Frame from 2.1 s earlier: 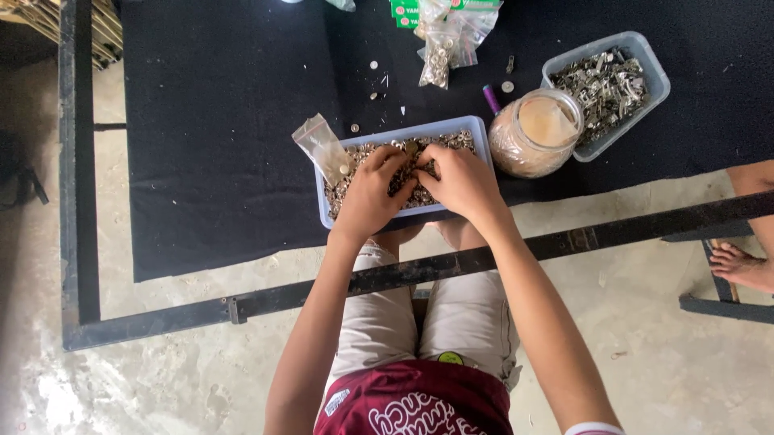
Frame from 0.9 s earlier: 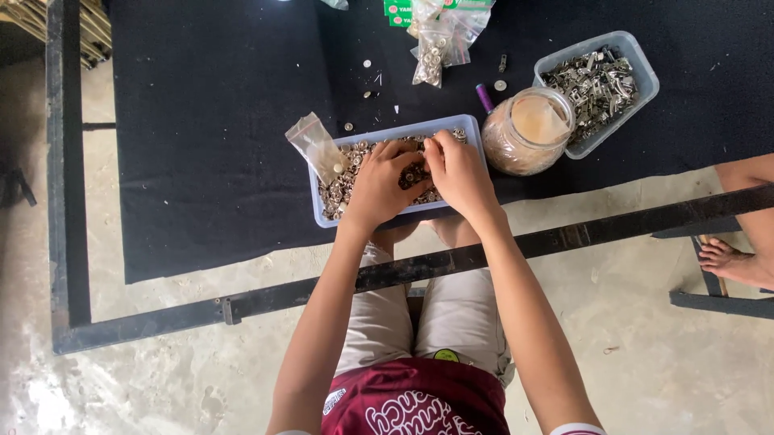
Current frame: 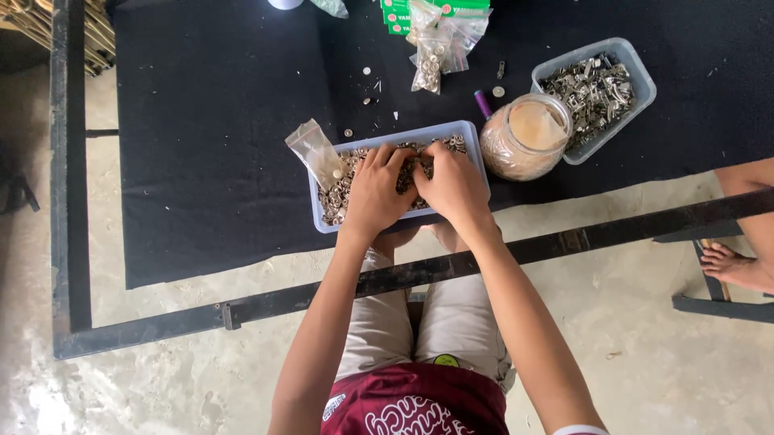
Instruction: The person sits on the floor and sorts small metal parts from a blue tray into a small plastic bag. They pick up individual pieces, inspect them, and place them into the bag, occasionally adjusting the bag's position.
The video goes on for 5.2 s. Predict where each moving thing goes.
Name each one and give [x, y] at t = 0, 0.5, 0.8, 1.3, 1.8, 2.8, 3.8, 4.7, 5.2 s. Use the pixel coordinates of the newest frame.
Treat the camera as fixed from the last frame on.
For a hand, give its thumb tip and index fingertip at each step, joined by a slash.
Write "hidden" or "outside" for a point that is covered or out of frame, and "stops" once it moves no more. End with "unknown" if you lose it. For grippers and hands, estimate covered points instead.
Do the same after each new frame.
left hand: [415, 186]/[411, 156] [407, 172]/[416, 160] [402, 164]/[410, 151] [396, 167]/[415, 140] [413, 187]/[402, 164] [403, 173]/[406, 166] [406, 171]/[410, 169] [401, 169]/[396, 178] [399, 163]/[405, 151]
right hand: [412, 163]/[428, 155] [411, 180]/[415, 167] [413, 175]/[416, 166] [403, 195]/[409, 173] [415, 162]/[412, 163] [406, 167]/[415, 175] [416, 158]/[422, 157] [418, 170]/[415, 169] [416, 173]/[415, 168]

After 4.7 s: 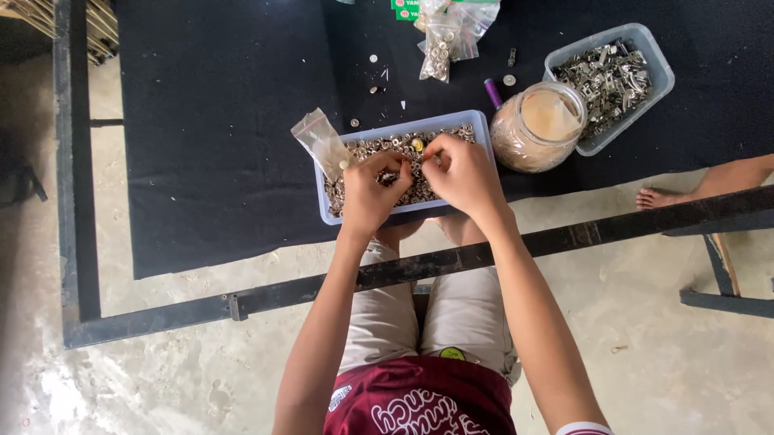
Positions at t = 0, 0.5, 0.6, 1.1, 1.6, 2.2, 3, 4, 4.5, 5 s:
left hand: [410, 161]/[405, 170] [408, 155]/[414, 143] [416, 164]/[423, 154] [408, 162]/[411, 157] [415, 166]/[422, 150] [411, 168]/[415, 143] [415, 166]/[420, 161] [400, 155]/[411, 147] [399, 158]/[414, 148] [419, 165]/[406, 151]
right hand: [427, 162]/[424, 161] [425, 165]/[424, 160] [420, 165]/[419, 160] [418, 160]/[424, 156] [419, 163]/[419, 160] [435, 158]/[434, 171] [415, 141]/[399, 154] [425, 172]/[427, 159] stops

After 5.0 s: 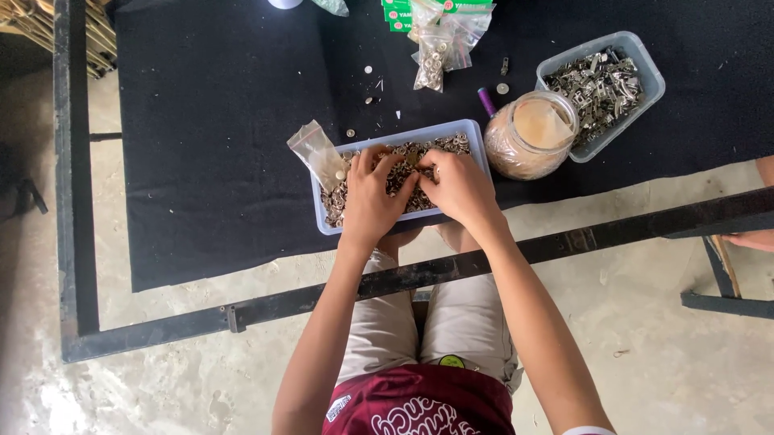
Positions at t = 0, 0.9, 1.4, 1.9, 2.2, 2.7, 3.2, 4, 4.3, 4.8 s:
left hand: [415, 175]/[401, 160] [404, 172]/[413, 161] [398, 170]/[410, 162] [406, 172]/[411, 165] [414, 177]/[405, 149] [416, 188]/[409, 165] [404, 170]/[408, 162] [397, 162]/[403, 156] [402, 176]/[402, 158] [391, 169]/[401, 158]
right hand: [420, 179]/[422, 169] [414, 182]/[409, 170] [415, 172]/[419, 165] [409, 172]/[414, 176] [422, 160]/[426, 174] [433, 158]/[432, 169] [413, 180]/[418, 184] [397, 203]/[412, 173] [408, 188]/[413, 175] [413, 171]/[417, 167]

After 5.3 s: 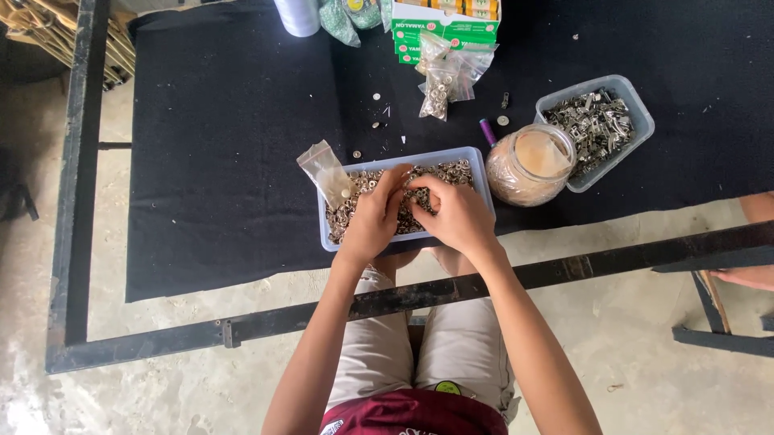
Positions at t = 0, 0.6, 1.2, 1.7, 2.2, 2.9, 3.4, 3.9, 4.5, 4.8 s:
left hand: [399, 193]/[412, 162] [410, 193]/[418, 190] [408, 194]/[410, 175] [406, 193]/[410, 183] [417, 193]/[415, 180] [417, 207]/[412, 183] [410, 195]/[417, 191] [404, 196]/[410, 174] [407, 196]/[412, 179] [403, 200]/[418, 176]
right hand: [412, 206]/[411, 190] [418, 204]/[418, 197] [417, 204]/[410, 190] [417, 202]/[412, 194] [433, 187]/[433, 179] [432, 177]/[429, 200] [435, 189]/[426, 203] [412, 195]/[415, 195] [416, 206]/[417, 199] [418, 202]/[418, 199]

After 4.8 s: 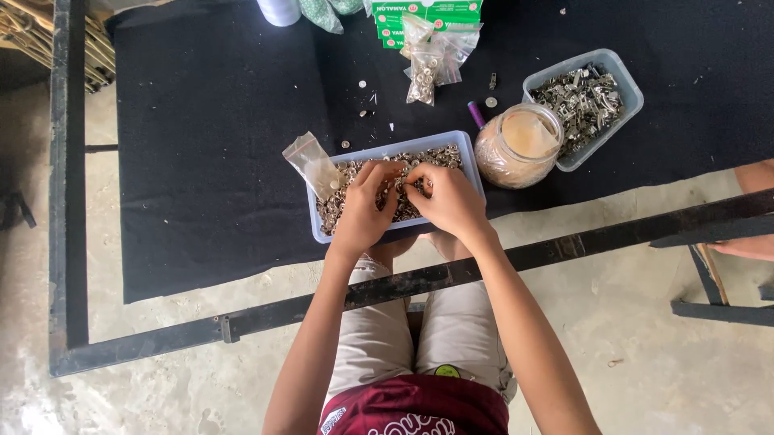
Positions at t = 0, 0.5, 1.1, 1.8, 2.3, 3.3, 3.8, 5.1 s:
left hand: [393, 189]/[405, 164] [395, 183]/[404, 167] [398, 186]/[405, 179] [396, 181]/[401, 175] [397, 180]/[394, 178] [397, 186]/[399, 178] [414, 192]/[399, 177] [393, 186]/[395, 149]
right hand: [407, 191]/[407, 187] [414, 182]/[418, 186] [403, 179]/[409, 181] [409, 181]/[405, 178] [411, 181]/[401, 175] [406, 194]/[406, 183] [430, 176]/[423, 186] [403, 199]/[401, 183]

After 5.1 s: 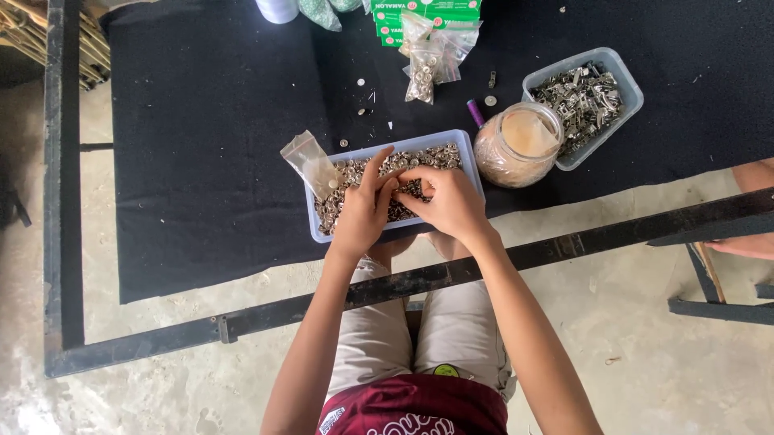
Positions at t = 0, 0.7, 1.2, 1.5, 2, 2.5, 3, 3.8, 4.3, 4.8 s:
small clear zip bag: [311, 164] [311, 164] [311, 164] [311, 164] [311, 164] [311, 164] [311, 164] [362, 166] [377, 179] [390, 176]
left hand: [392, 184]/[394, 147] [397, 185]/[406, 172] [401, 189]/[405, 175] [401, 186]/[405, 177] [399, 183]/[401, 178] [402, 184]/[398, 179] [364, 169]/[333, 144] [378, 184]/[334, 132] [412, 183]/[361, 155] [411, 182]/[393, 157]
right hand: [401, 198]/[400, 182] [406, 185]/[403, 181] [406, 180]/[401, 176] [404, 180]/[404, 178] [410, 174]/[412, 180] [429, 164]/[417, 175] [440, 172]/[420, 165] [427, 172]/[415, 158] [439, 171]/[420, 153] [436, 170]/[419, 151]

